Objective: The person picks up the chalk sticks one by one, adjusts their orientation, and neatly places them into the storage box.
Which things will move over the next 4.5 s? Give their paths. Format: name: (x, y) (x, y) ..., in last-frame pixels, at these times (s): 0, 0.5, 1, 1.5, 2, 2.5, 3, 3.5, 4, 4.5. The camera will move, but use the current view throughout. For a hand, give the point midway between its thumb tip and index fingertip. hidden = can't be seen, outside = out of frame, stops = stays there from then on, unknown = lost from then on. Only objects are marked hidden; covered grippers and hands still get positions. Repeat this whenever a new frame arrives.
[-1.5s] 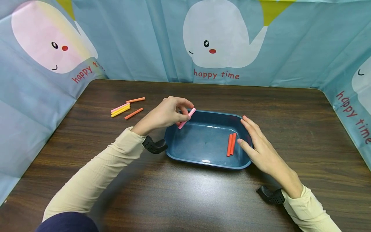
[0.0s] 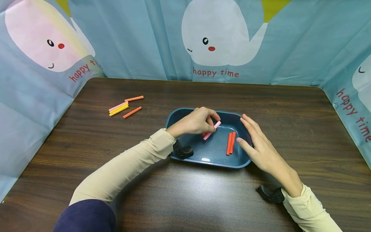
pink chalk stick: (212, 131) (216, 134) (219, 139) (224, 141) stops
left hand: (215, 126) (218, 130) (220, 135) (223, 134) (222, 131) (218, 126) (212, 124) (202, 115) (189, 110) (175, 105)

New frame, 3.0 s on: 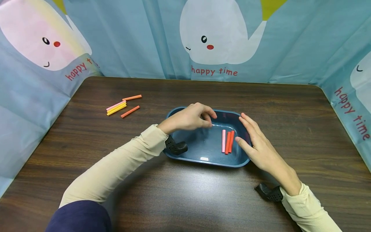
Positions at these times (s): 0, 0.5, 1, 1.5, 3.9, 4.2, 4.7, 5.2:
left hand: (211, 123) (201, 114) (188, 109) (174, 104) (120, 98) (117, 100) (114, 103) (113, 104)

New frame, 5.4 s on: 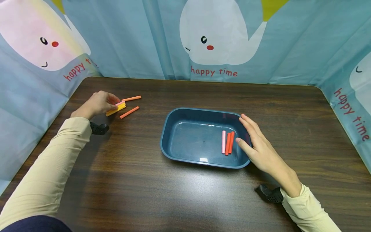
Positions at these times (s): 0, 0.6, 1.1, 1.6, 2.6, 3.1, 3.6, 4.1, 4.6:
pink chalk stick: (116, 105) (116, 105) (122, 106) (127, 106) (143, 109) (151, 109) (163, 113) (175, 116) (187, 121)
left hand: (113, 105) (114, 104) (120, 105) (124, 105) (141, 107) (150, 108) (164, 112) (176, 114) (187, 118)

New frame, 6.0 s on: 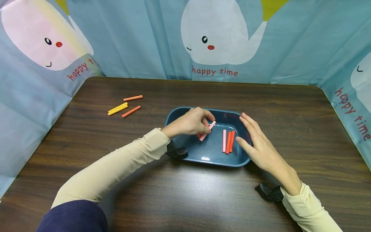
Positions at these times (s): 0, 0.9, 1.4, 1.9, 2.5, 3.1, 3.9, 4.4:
pink chalk stick: (208, 131) (214, 137) (219, 139) stops
left hand: (209, 127) (216, 131) (217, 130) (220, 131) (217, 130) (207, 124) (189, 111) (169, 103)

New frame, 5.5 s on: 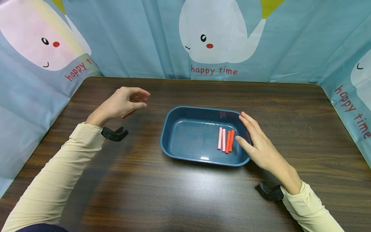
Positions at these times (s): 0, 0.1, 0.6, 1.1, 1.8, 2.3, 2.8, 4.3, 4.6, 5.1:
orange chalk stick: (130, 112) (130, 112) (130, 112) (130, 112) (131, 111) (135, 111) (141, 111) (170, 115) (178, 118) (187, 125)
left hand: (143, 101) (142, 101) (136, 102) (133, 108) (128, 110) (132, 110) (139, 109) (169, 112) (177, 114) (188, 122)

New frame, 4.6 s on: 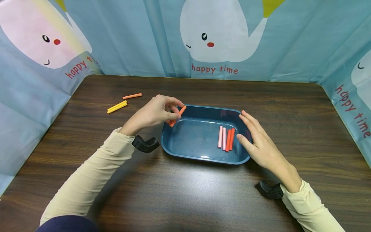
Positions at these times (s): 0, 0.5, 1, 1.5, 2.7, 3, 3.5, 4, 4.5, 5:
orange chalk stick: (178, 116) (187, 123) (196, 126) (202, 128) (214, 134) (215, 134) stops
left hand: (178, 113) (188, 120) (198, 123) (204, 125) (215, 129) (216, 130) (215, 126) (211, 121) (203, 117) (192, 111)

